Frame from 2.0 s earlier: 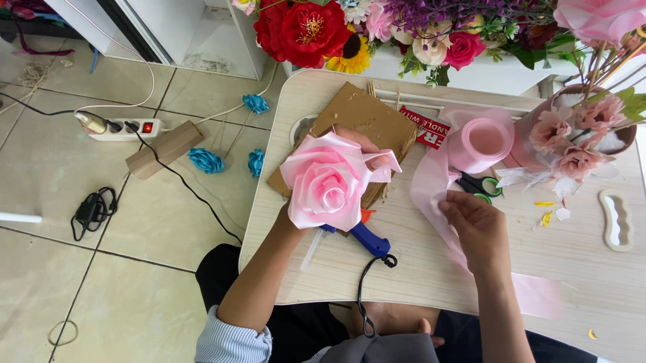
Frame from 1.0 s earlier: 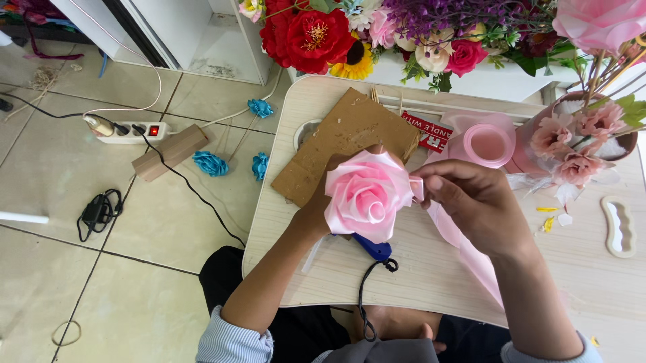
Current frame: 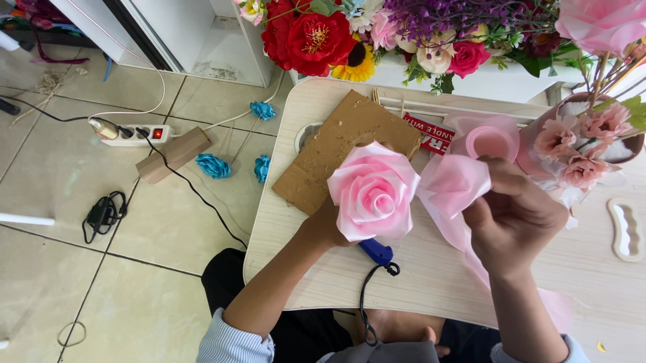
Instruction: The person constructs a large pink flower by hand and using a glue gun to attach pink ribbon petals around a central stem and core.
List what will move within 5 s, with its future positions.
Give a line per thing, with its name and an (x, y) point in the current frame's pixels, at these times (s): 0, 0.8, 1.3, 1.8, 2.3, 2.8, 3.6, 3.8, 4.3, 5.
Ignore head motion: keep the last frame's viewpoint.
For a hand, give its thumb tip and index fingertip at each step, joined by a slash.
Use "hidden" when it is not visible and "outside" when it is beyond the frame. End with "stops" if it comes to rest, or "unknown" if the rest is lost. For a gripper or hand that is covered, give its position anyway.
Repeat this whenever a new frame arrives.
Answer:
large pink ribbon rose on a stick: (373, 193) (388, 199) (405, 213) (410, 215) (424, 205) (421, 207) (424, 202) (420, 201) stops
folded pink ribbon petal: (456, 184) (438, 203) (453, 215) (460, 211) (470, 191) (466, 193) (465, 186) (462, 186) stops
left hand: (377, 170)/(376, 182) (420, 207)/(407, 181) (429, 212)/(423, 181) (426, 212)/(420, 179) (414, 191)/(419, 160) (422, 192)/(422, 169) (416, 183)/(417, 152) stops
right hand: (464, 192)/(472, 180) (426, 203)/(441, 200) (433, 205)/(440, 201) (429, 202)/(438, 195) (432, 193)/(442, 178) (439, 190)/(439, 183) (478, 177)/(450, 158) (481, 210)/(458, 163) (485, 193)/(450, 170) (499, 184)/(451, 163)

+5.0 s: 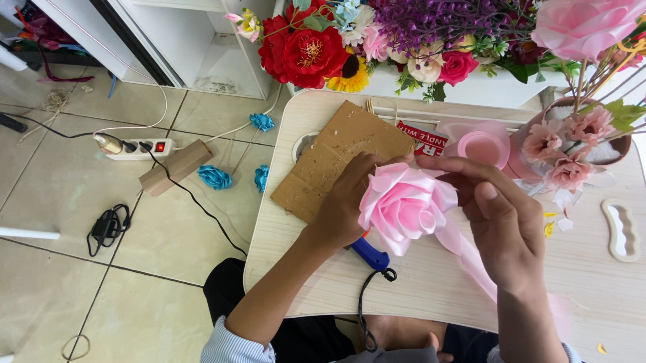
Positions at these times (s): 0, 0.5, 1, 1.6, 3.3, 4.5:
large pink ribbon rose on a stick: (406, 207) (377, 197) (369, 148) (387, 175) (377, 242) (336, 223)
folded pink ribbon petal: (446, 195) (424, 190) (406, 147) (430, 173) (400, 198) (346, 176)
left hand: (402, 192)/(405, 160) (346, 182)/(388, 166) (392, 180)/(395, 200) (391, 201)/(409, 180) (394, 185)/(430, 189) (391, 205)/(398, 174)
right hand: (479, 187)/(435, 168) (464, 211)/(442, 180) (408, 174)/(412, 156) (409, 195)/(414, 167) (455, 169)/(445, 156) (433, 263)/(412, 232)

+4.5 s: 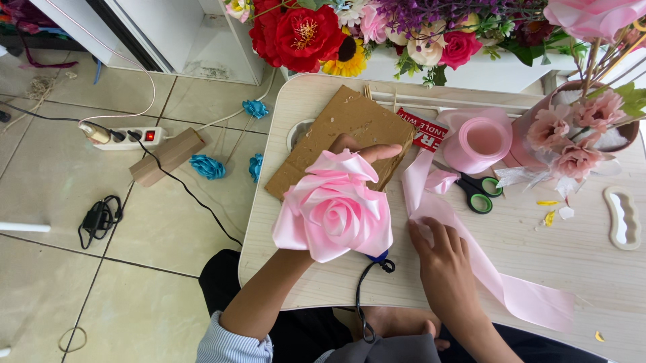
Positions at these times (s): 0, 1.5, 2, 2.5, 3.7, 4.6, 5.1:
large pink ribbon rose on a stick: (333, 215) (377, 217) (396, 231) (402, 219) (406, 193) (496, 116) (534, 129)
folded pink ribbon petal: (343, 165) (384, 172) (463, 199) (450, 193) hidden (458, 105) (481, 105)
left hand: (390, 196)/(398, 163) (352, 172)/(385, 178) (417, 220)/(398, 210) (377, 184)/(423, 191) (433, 195)/(428, 153) (464, 132)/(472, 71) (478, 139)/(506, 69)
right hand: (432, 253)/(411, 222) (494, 169)/(483, 156) (444, 189)/(448, 185) (436, 187)/(434, 178) (455, 147)/(437, 132) (454, 135)/(506, 64) (477, 142)/(536, 67)

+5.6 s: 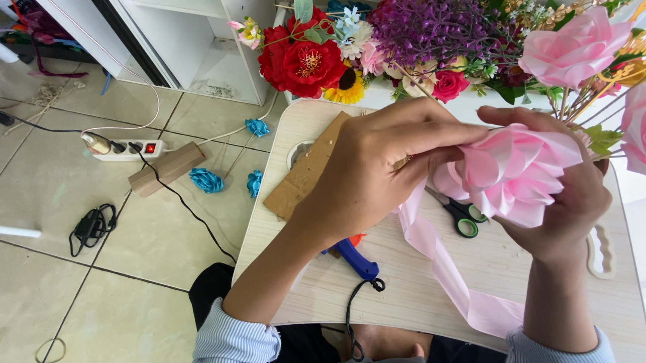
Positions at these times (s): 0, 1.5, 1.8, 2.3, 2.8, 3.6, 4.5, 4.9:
large pink ribbon rose on a stick: (517, 173) (504, 170) (507, 153) (504, 153) (497, 159) (509, 171) (537, 167) (531, 160)
folded pink ribbon petal: (451, 179) (457, 166) (453, 153) (450, 154) (448, 163) (470, 155) (493, 169) (488, 172)
left hand: (462, 150)/(484, 129) (463, 146)/(469, 134) (458, 139)/(462, 130) (462, 148)/(467, 133) (464, 157)/(459, 150) (468, 148)/(480, 135) (482, 173)/(493, 145) (483, 168)/(494, 144)
right hand: (466, 172)/(507, 125) (465, 183)/(516, 110) (478, 168)/(542, 110) (502, 147)/(514, 154) (494, 164)/(515, 180) (519, 137)/(547, 115) (599, 152)/(526, 120) (597, 149)/(513, 114)

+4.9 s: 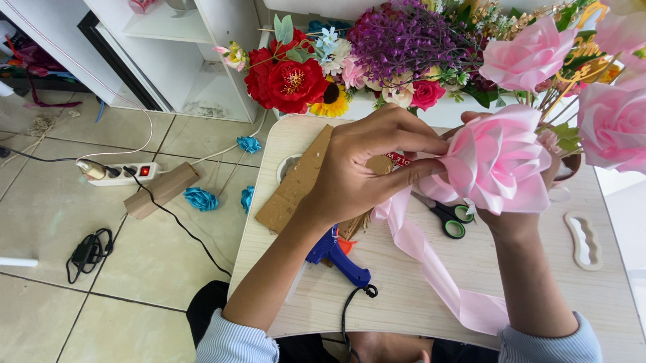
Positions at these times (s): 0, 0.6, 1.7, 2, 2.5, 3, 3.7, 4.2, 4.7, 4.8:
large pink ribbon rose on a stick: (498, 159) (477, 154) (448, 169) (449, 168) (450, 173) (454, 174) (468, 133) (445, 148) (450, 152) (454, 156)
folded pink ribbon petal: (444, 173) (436, 161) (414, 146) (414, 142) (414, 140) (421, 135) hidden hidden hidden hidden
left hand: (441, 170)/(446, 148) (428, 158)/(435, 130) (420, 152)/(433, 132) (419, 147)/(432, 128) (418, 147)/(428, 132) (413, 150)/(428, 130) (411, 163)/(436, 94) (429, 158)/(438, 111) (423, 145)/(436, 114) (426, 145)/(441, 119)
right hand: (553, 146)/(479, 118) (448, 159)/(467, 163) (458, 153)/(457, 161) (457, 155)/(469, 184) (467, 166)/(467, 165) (467, 165)/(471, 164) (468, 147)/(483, 159) (461, 153)/(464, 157) (518, 160)/(512, 138) (513, 173)/(523, 140)

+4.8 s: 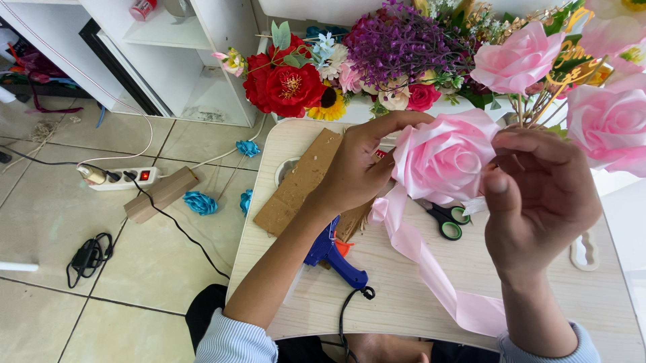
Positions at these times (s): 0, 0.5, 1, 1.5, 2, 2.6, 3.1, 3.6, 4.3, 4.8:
large pink ribbon rose on a stick: (445, 157) (430, 165) (427, 160) (438, 108) (435, 105) (447, 138) (459, 160) (454, 171) (460, 181) (453, 168)
folded pink ribbon petal: hidden (472, 138) (475, 142) (480, 125) (493, 140) (509, 140) (518, 150) (513, 160) (518, 176) (507, 158)
left hand: (418, 147)/(432, 121) (427, 176)/(432, 130) (427, 174)/(435, 139) (441, 162)/(450, 136) (429, 156)/(427, 154) (431, 169)/(423, 138) (427, 159)/(433, 146) (421, 154)/(422, 163) (426, 164)/(434, 161) (421, 152)/(425, 146)
right hand: (500, 173)/(510, 142) (504, 146)/(504, 136) (469, 165)/(469, 145) (472, 148)/(475, 140) (481, 158)/(484, 142) (487, 155)/(496, 145) (470, 161)/(488, 162) (457, 170)/(475, 170) (469, 178)/(477, 181) (475, 165)/(478, 161)

